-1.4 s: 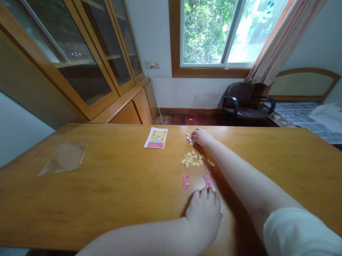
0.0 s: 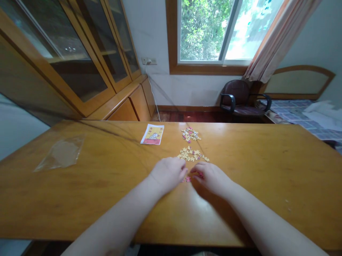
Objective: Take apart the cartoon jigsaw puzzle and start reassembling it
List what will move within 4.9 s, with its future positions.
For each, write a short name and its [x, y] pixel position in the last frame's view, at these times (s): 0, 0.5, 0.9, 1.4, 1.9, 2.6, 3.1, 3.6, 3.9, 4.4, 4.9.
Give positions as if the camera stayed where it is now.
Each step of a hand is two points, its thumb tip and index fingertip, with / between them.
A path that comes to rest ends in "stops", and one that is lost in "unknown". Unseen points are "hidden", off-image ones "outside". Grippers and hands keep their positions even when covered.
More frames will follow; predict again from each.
pink puzzle piece: hidden hidden hidden hidden hidden [203, 166] [206, 167] [207, 168] [207, 168] [195, 171] [189, 174]
left hand: [185, 170]/[182, 172] [181, 174]/[180, 166] [181, 178]/[181, 169] [181, 179]/[180, 170] [181, 179]/[181, 170] [181, 178]/[180, 170] [182, 180]/[180, 170] [181, 180]/[180, 170] [181, 179]/[180, 171] [184, 171]/[185, 169] [186, 172]/[185, 176]
right hand: [195, 176]/[191, 175] [190, 182]/[191, 180] [189, 181]/[190, 181] [187, 181]/[189, 181] [192, 176]/[192, 175] [203, 164]/[204, 165] [207, 166]/[207, 168] [207, 167]/[209, 172] [208, 168]/[210, 170] [198, 172]/[197, 173] [193, 176]/[190, 175]

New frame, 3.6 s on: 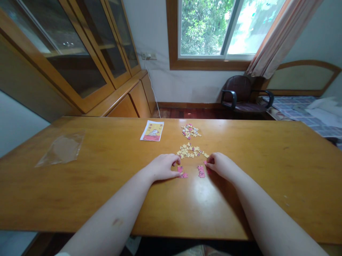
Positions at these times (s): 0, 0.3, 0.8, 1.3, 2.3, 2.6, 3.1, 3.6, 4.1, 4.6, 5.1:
pink partly assembled puzzle section: [181, 172] [181, 172] [181, 172] [182, 175] [181, 172] [181, 172] [185, 174] [185, 174] [185, 174] [185, 174] [187, 176]
pink puzzle piece: [206, 164] [206, 164] [194, 167] [188, 170] [189, 175] stops
pink puzzle piece: hidden hidden hidden hidden hidden hidden hidden [210, 172] [210, 174] [206, 176] [198, 177]
left hand: [181, 175]/[179, 166] [181, 175]/[179, 166] [183, 167]/[184, 165] [186, 168]/[184, 172] [183, 176]/[179, 166] [183, 175]/[180, 167] [183, 174]/[183, 167] [187, 176]/[185, 175] [187, 177]/[185, 176] [188, 177]/[187, 176] [188, 178]/[189, 176]
right hand: [207, 163]/[209, 168] [207, 165]/[209, 166] [197, 167]/[196, 169] [192, 172]/[190, 171] [191, 176]/[191, 179] [191, 176]/[190, 178] [202, 171]/[202, 172] [214, 174]/[210, 172] [215, 177]/[212, 176] [210, 176]/[208, 178] [204, 178]/[202, 179]

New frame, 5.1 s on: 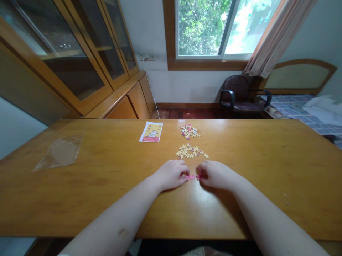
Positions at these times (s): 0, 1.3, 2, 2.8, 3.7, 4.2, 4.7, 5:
pink partly assembled puzzle section: [187, 176] [190, 177] [190, 175] [190, 179] [192, 181] stops
left hand: [187, 178]/[188, 177] [188, 178]/[188, 177] [182, 179]/[180, 168] [182, 182]/[180, 172] [180, 160]/[184, 153] [182, 163]/[185, 158] [185, 161]/[185, 159] [183, 165]/[183, 161]
right hand: [204, 179]/[201, 179] [199, 177]/[198, 176] [204, 179]/[201, 167] [205, 182]/[202, 173] [193, 162]/[193, 154] [191, 166]/[191, 154] [195, 158]/[193, 156] [195, 159]/[193, 158]

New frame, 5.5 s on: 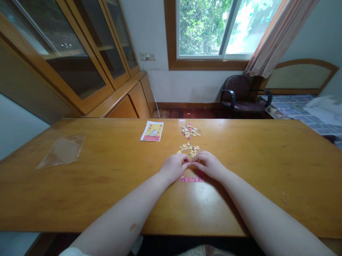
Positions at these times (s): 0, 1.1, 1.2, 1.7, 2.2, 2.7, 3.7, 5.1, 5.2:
yellow puzzle piece: [191, 164] [200, 166] [200, 166] [200, 167] [201, 167] [201, 171] stops
yellow puzzle piece: hidden hidden hidden hidden hidden [176, 142] [170, 160] [182, 168] [182, 168]
left hand: [190, 164]/[190, 164] [198, 185]/[201, 176] [198, 186]/[201, 176] [199, 185]/[200, 176] [181, 153]/[183, 151] [173, 142]/[177, 142] [170, 161]/[171, 159] [181, 169]/[183, 167] [181, 169]/[183, 167]
right hand: [192, 163]/[193, 165] [202, 165]/[203, 168] [202, 165]/[203, 168] [202, 167]/[203, 168] [202, 166]/[204, 168] [199, 163]/[204, 167] [187, 187]/[183, 173] [187, 192]/[183, 178] [188, 192]/[183, 178]

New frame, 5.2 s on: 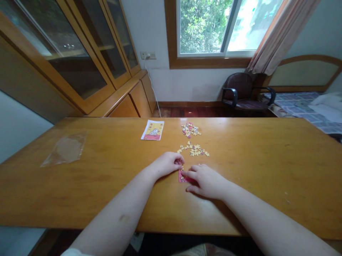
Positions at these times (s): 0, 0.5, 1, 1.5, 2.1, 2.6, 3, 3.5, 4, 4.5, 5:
pink partly assembled puzzle section: [184, 178] [184, 178] [184, 178] [190, 179] [190, 184] stops
left hand: [181, 168]/[183, 166] [180, 167]/[182, 167] [180, 167]/[178, 164] [181, 184]/[180, 165] [181, 191]/[179, 171] [183, 165]/[179, 162] [192, 169]/[195, 154] [189, 165]/[192, 154] [185, 159]/[186, 149] [180, 154]/[181, 148] [182, 154]/[184, 149]
right hand: [187, 191]/[183, 176] [187, 191]/[183, 176] [197, 170]/[197, 161] [202, 183]/[201, 167] [202, 189]/[202, 173] [198, 160]/[199, 151] [194, 157]/[195, 145] [197, 158]/[197, 157] [197, 157]/[196, 150] [212, 146]/[212, 146] [199, 149]/[199, 149]

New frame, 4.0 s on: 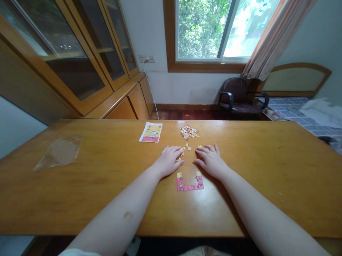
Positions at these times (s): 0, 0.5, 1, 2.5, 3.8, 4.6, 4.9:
left hand: [183, 161]/[185, 152] [179, 156]/[180, 150] [180, 156]/[182, 151] [175, 154]/[181, 150] [173, 153]/[175, 151] [185, 161]/[188, 149] [180, 156]/[183, 149]
right hand: [195, 160]/[194, 153] [210, 149]/[210, 148] [197, 152]/[197, 152] [203, 153]/[202, 155] [204, 152]/[204, 153] [197, 155]/[197, 151] [193, 159]/[194, 149]

